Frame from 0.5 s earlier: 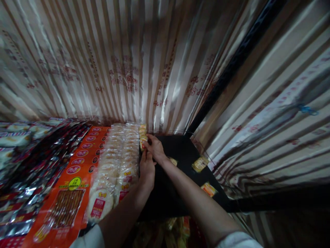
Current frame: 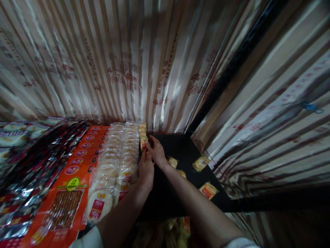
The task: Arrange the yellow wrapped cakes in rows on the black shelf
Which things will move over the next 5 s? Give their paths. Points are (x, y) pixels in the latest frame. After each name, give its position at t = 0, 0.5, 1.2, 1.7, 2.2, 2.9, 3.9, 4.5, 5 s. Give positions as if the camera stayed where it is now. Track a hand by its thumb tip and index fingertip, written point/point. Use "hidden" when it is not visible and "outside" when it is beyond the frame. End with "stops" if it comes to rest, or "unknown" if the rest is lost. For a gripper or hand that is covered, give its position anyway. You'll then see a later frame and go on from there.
yellow wrapped cake: (172, 162) (172, 162) (177, 170) (172, 164) (160, 164) (150, 159) (144, 149) stops
right hand: (147, 141)/(149, 136) (150, 144)/(149, 138) (171, 158)/(169, 155) (166, 153)/(166, 150) (164, 161)/(164, 149) (153, 163)/(150, 157) (147, 154)/(147, 148) (149, 154)/(149, 147) (186, 171)/(181, 167)

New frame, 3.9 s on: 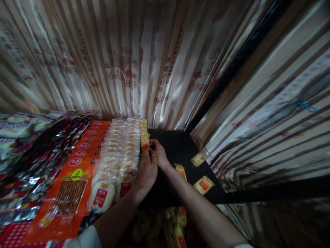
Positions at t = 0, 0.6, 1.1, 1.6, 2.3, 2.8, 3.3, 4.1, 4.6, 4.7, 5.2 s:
yellow wrapped cake: (180, 171) (180, 171) (180, 171) (168, 169) (146, 147) (145, 147) (145, 148) (144, 152) stops
yellow wrapped cake: (199, 158) (199, 158) (199, 158) (199, 158) (199, 158) (199, 158) (199, 158) (182, 170) (168, 180) (167, 185) (165, 202)
left hand: (152, 154)/(149, 148) (151, 155)/(150, 149) (171, 181)/(172, 171) (165, 178)/(165, 165) (151, 164)/(147, 154) unknown
right hand: (148, 148)/(148, 143) (150, 149)/(149, 142) (185, 165)/(180, 161) (170, 171)/(168, 162) (149, 153)/(149, 146) (149, 152)/(148, 145) (147, 152)/(147, 142) (176, 165)/(174, 157) (170, 185)/(168, 173) (173, 189)/(172, 177) (176, 211)/(172, 192)

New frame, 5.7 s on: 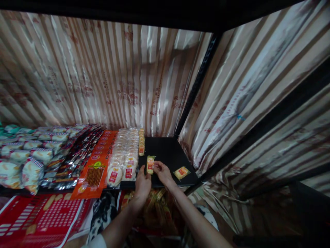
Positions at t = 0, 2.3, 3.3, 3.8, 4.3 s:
yellow wrapped cake: (150, 165) (142, 155) (142, 155) hidden hidden
yellow wrapped cake: (181, 173) (166, 181) (148, 164) (143, 156) (142, 155)
left hand: (148, 174)/(146, 166) (157, 184)/(158, 180) unknown
right hand: (152, 167)/(152, 164) (166, 188)/(164, 178) (149, 168)/(149, 162) (144, 161)/(145, 154) (144, 161)/(143, 153)

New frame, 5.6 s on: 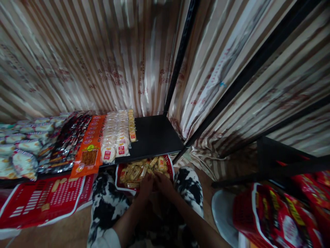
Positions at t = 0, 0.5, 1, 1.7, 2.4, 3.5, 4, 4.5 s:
yellow wrapped cake: hidden (157, 168) (157, 153) (144, 140) (134, 139) stops
left hand: (152, 178)/(155, 177) (154, 168)/(154, 165) (156, 154)/(153, 156) (144, 148)/(139, 143) (137, 150)/(135, 141) (138, 180)/(138, 172) (138, 179)/(139, 173) (140, 169)/(139, 163)
right hand: (155, 177)/(151, 175) (160, 171)/(157, 165) (162, 155)/(160, 152) (145, 142)/(144, 137) (137, 141)/(135, 135) (150, 176)/(146, 171) (147, 169)/(144, 168) (149, 164)/(150, 158)

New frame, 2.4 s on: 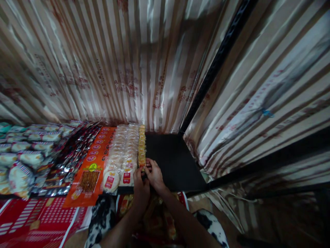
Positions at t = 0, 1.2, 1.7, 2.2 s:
left hand: (144, 180)/(143, 168) (141, 224)/(142, 209) (142, 221)/(143, 210) (146, 210)/(145, 199)
right hand: (145, 167)/(144, 160) (158, 220)/(153, 209) (153, 208)/(150, 204) (159, 207)/(159, 195)

